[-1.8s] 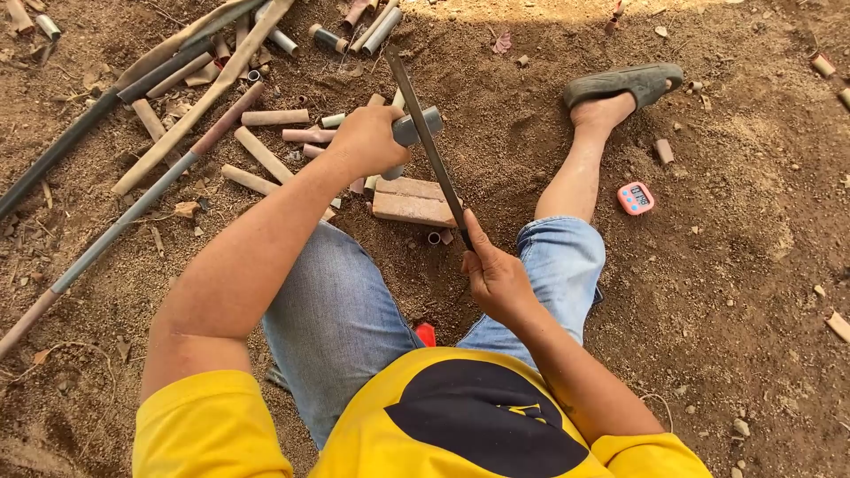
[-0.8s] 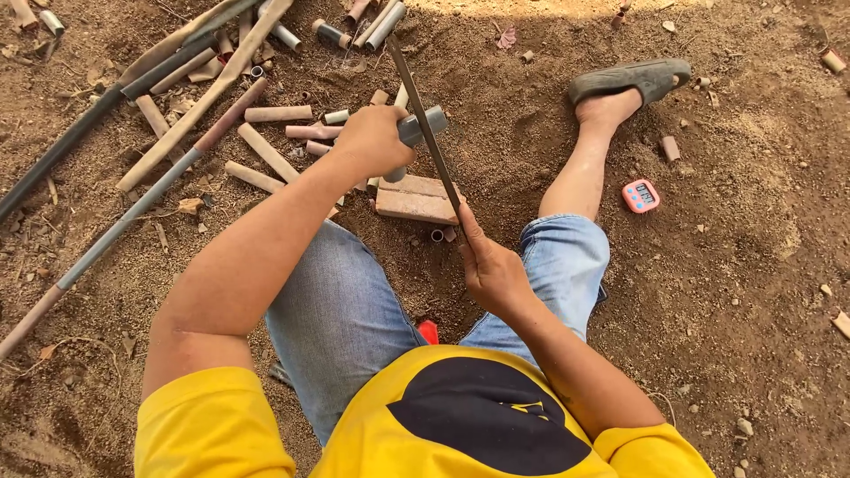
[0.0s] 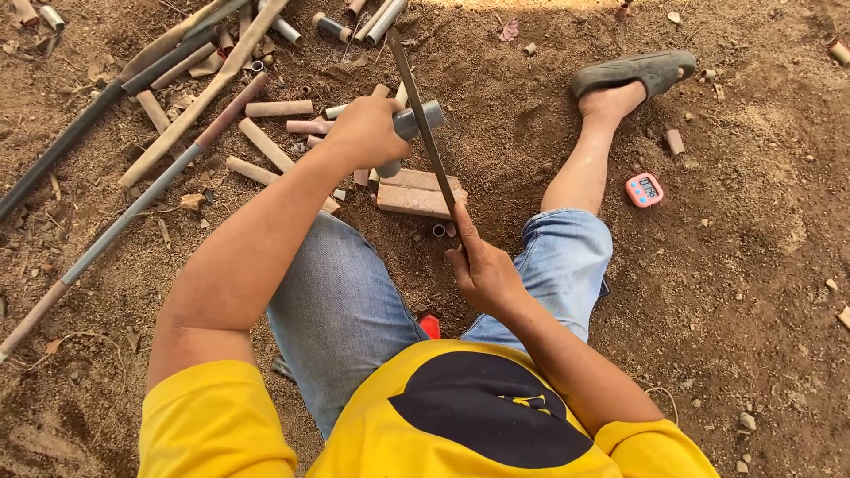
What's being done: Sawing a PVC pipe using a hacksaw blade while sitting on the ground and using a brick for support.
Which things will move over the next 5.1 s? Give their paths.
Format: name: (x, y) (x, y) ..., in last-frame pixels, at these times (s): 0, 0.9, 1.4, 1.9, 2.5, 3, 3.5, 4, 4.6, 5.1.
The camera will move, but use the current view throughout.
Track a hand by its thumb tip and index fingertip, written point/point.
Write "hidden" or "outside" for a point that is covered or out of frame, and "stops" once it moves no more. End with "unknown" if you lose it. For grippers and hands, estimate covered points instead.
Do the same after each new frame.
gray PVC pipe with tee fitting: (405, 125) (415, 126) (417, 131) (423, 141) (427, 141) (421, 133) (411, 133) (400, 116) (414, 142) (410, 126)
long saw blade with black handle: (429, 141) (434, 149) (460, 143) (471, 143) (454, 148) (443, 148) (434, 155) (429, 168) (437, 170) (434, 157)
left hand: (403, 146)/(403, 125) (424, 153)/(414, 137) (424, 158)/(425, 140) (428, 172)/(430, 159) (431, 174)/(436, 158) (429, 165)/(428, 142) (417, 159)/(418, 141) (408, 145)/(404, 128) (415, 165)/(413, 148) (411, 151)/(406, 136)
right hand: (452, 257)/(459, 200) (470, 254)/(475, 194) (506, 249)/(468, 206) (504, 242)/(471, 208) (497, 240)/(468, 211) (480, 233)/(455, 226) (465, 238)/(446, 234) (467, 249)/(449, 251) (468, 239)/(449, 236) (469, 238)/(451, 235)

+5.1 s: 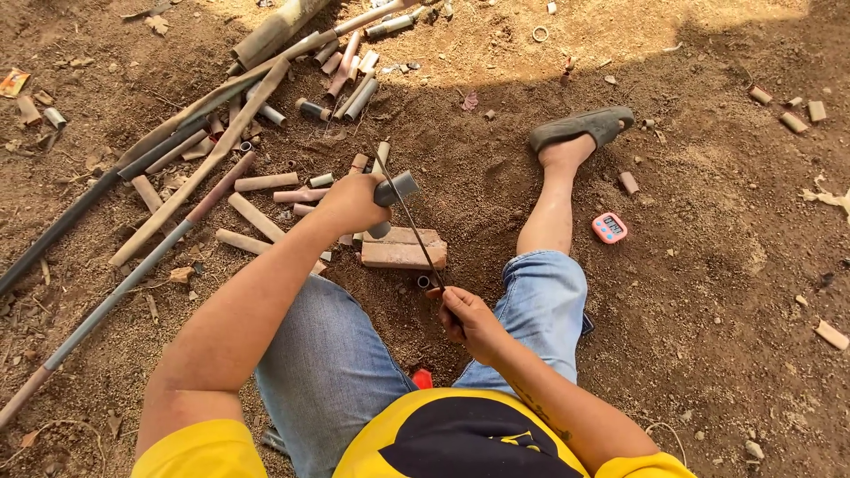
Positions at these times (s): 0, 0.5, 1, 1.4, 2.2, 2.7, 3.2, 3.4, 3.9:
gray PVC pipe with tee fitting: (385, 194) (387, 194) (395, 203) (393, 198) (387, 197) (394, 206) (394, 203) (395, 208) (397, 201)
right hand: (447, 289)/(431, 288) (447, 287)/(432, 289) (447, 284)/(431, 285) (450, 284)/(434, 285) (442, 282)/(424, 285) (442, 277)/(425, 281) (442, 277)/(425, 282) (442, 275)/(425, 282) (443, 268)/(428, 276)

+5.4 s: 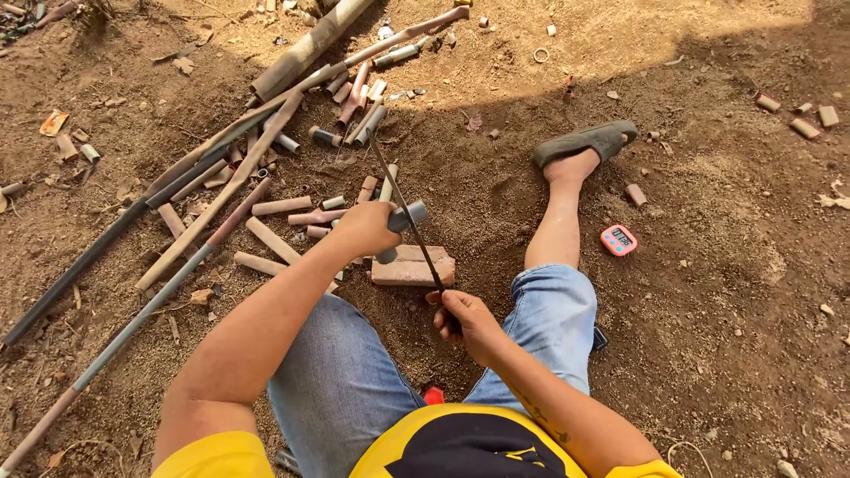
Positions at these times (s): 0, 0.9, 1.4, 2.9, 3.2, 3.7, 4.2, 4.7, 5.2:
gray PVC pipe with tee fitting: (397, 220) (397, 229) (396, 231) (392, 231) (392, 220) (406, 227) (385, 217) (370, 210) (374, 213)
long saw blade with black handle: (412, 222) (411, 229) (406, 230) (406, 233) (411, 225) (408, 211) (403, 223) (392, 222) (392, 219)
left hand: (395, 239)/(394, 223) (398, 246)/(393, 233) (396, 251)/(387, 241) (397, 252)/(385, 241) (391, 236)/(382, 231) (393, 240)/(392, 231) (376, 235)/(371, 230) (358, 229)/(352, 223) (362, 231)/(356, 223)
right hand: (446, 289)/(430, 297) (447, 292)/(434, 302) (445, 299)/(431, 307) (447, 298)/(434, 303) (459, 302)/(450, 277) (454, 306)/(440, 259) (441, 328)/(440, 271) (428, 341)/(432, 279) (422, 338)/(431, 278)

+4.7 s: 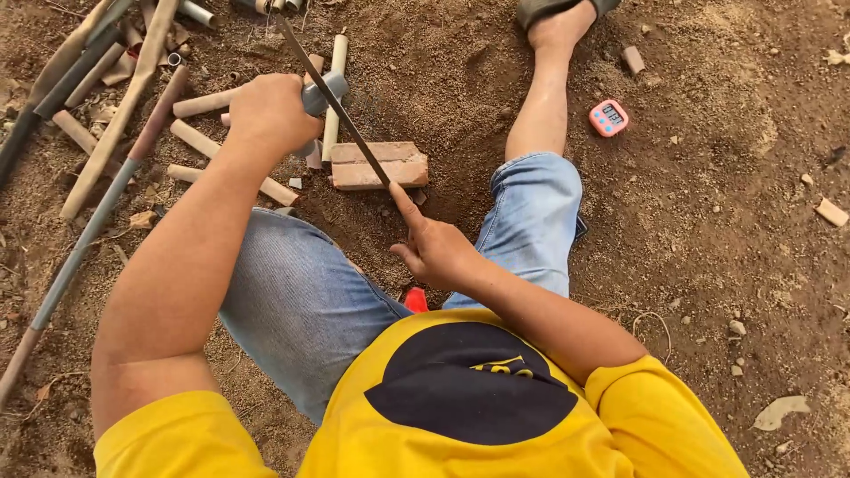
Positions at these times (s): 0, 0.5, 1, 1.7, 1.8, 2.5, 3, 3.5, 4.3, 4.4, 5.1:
gray PVC pipe with tee fitting: (315, 100) (320, 103) (346, 121) (355, 119) (364, 119) (344, 101) (343, 108) (343, 96) (339, 97) (353, 111) (351, 104)
long saw blade with black handle: (343, 116) (342, 112) (359, 109) (375, 118) (377, 112) (385, 129) (377, 144) (387, 141) (387, 149) (385, 145) (387, 141)
left hand: (302, 126)/(295, 118) (308, 128)/(300, 118) (337, 146)/(326, 135) (353, 141)/(350, 129) (360, 143)/(359, 130) (348, 136)/(350, 119) (348, 139)/(355, 109) (357, 130)/(351, 109) (348, 126)/(339, 114) (357, 135)/(350, 127) (351, 126)/(348, 119)
right hand: (399, 251)/(398, 183) (393, 249)/(396, 181) (400, 238)/(404, 169) (419, 245)/(425, 184) (419, 241)/(425, 179) (430, 246)/(445, 196) (438, 234)/(431, 202) (442, 225)/(422, 218) (435, 218)/(414, 220) (434, 212)/(413, 214) (427, 207)/(405, 218)

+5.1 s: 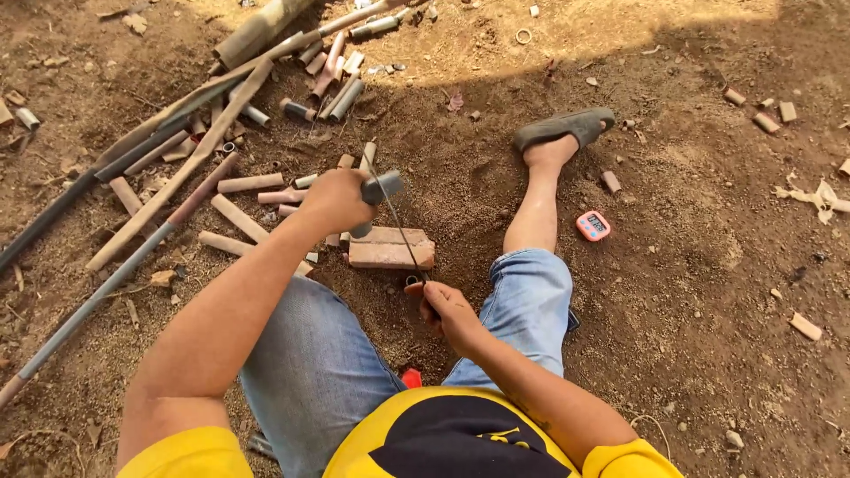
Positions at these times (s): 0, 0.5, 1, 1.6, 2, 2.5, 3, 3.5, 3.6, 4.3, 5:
gray PVC pipe with tee fitting: (372, 191) (380, 194) (360, 183) (371, 201) (372, 207) (361, 203) (376, 208) (374, 197) (377, 210) (376, 199) (380, 204)
long saw blade with black handle: (398, 223) (397, 210) (388, 218) (388, 212) (388, 216) (381, 218) (389, 211) (396, 221) stops
left hand: (371, 208)/(367, 203) (376, 211)/(373, 203) (357, 202)/(353, 196) (358, 216)/(355, 208) (359, 224)/(357, 215) (356, 221)/(355, 218) (373, 225)/(368, 218) (370, 213)/(368, 207) (371, 226)/(367, 220) (367, 212)/(376, 203) (375, 218)/(373, 209)

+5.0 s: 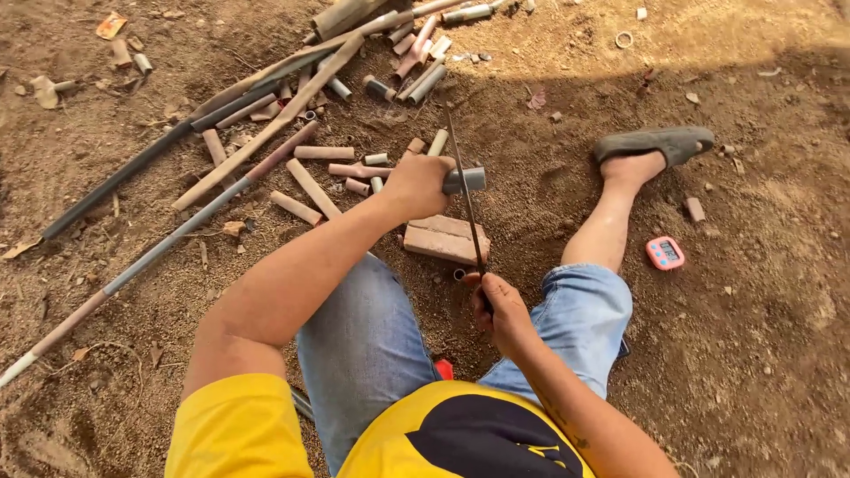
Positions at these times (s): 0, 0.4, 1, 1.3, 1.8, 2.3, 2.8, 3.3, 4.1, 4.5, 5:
gray PVC pipe with tee fitting: (452, 182) (448, 184) (443, 167) (452, 180) (450, 183) (449, 182) (448, 183) (449, 189) (452, 191) (447, 190) (425, 172)
long saw blade with black handle: (467, 200) (463, 200) (460, 196) (467, 193) (504, 183) (490, 187) (477, 187) (468, 191) (465, 195) (462, 196) (445, 197)
left hand: (444, 195)/(443, 185) (437, 195)/(438, 189) (436, 181)/(435, 169) (442, 190)/(445, 186) (442, 194)/(442, 185) (442, 195)/(443, 183) (439, 196)/(438, 185) (440, 204)/(439, 190) (442, 202)/(441, 192) (437, 202)/(438, 191) (412, 190)/(413, 178)
right hand: (490, 272)/(467, 281) (486, 277)/(464, 282) (481, 280)/(459, 285) (487, 275)/(464, 280) (514, 271)/(489, 271) (501, 281)/(490, 281) (489, 286)/(485, 270) (505, 277)/(475, 272) (487, 280)/(465, 285) (486, 279)/(466, 288) (474, 289)/(459, 298)

